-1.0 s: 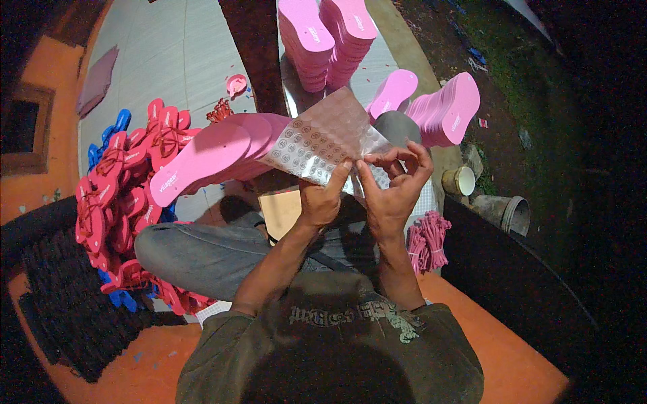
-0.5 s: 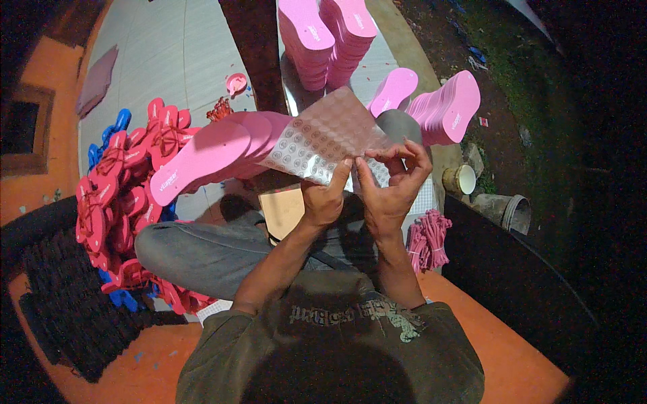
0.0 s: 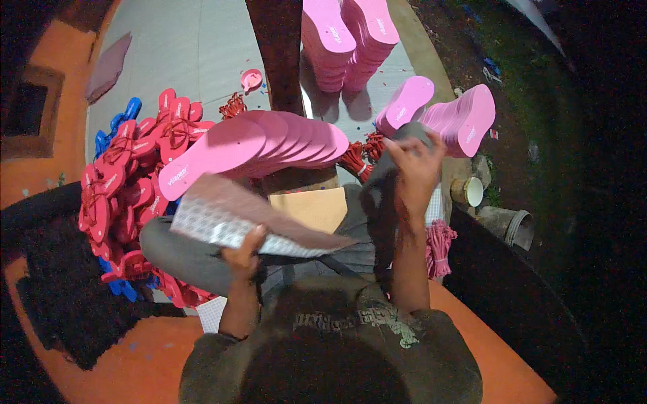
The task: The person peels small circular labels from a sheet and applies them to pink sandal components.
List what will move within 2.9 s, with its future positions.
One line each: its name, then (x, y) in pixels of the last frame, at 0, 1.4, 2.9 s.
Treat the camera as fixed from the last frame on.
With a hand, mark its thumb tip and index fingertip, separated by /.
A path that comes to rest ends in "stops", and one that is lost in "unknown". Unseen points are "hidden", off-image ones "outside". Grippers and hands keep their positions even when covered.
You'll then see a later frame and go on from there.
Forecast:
sheet of small circular labels: (246, 218) (243, 228) (245, 231)
small circular label: (385, 140) (342, 135) (327, 133)
right hand: (388, 145)/(423, 129) (342, 135)/(364, 125) (327, 132)/(327, 134)

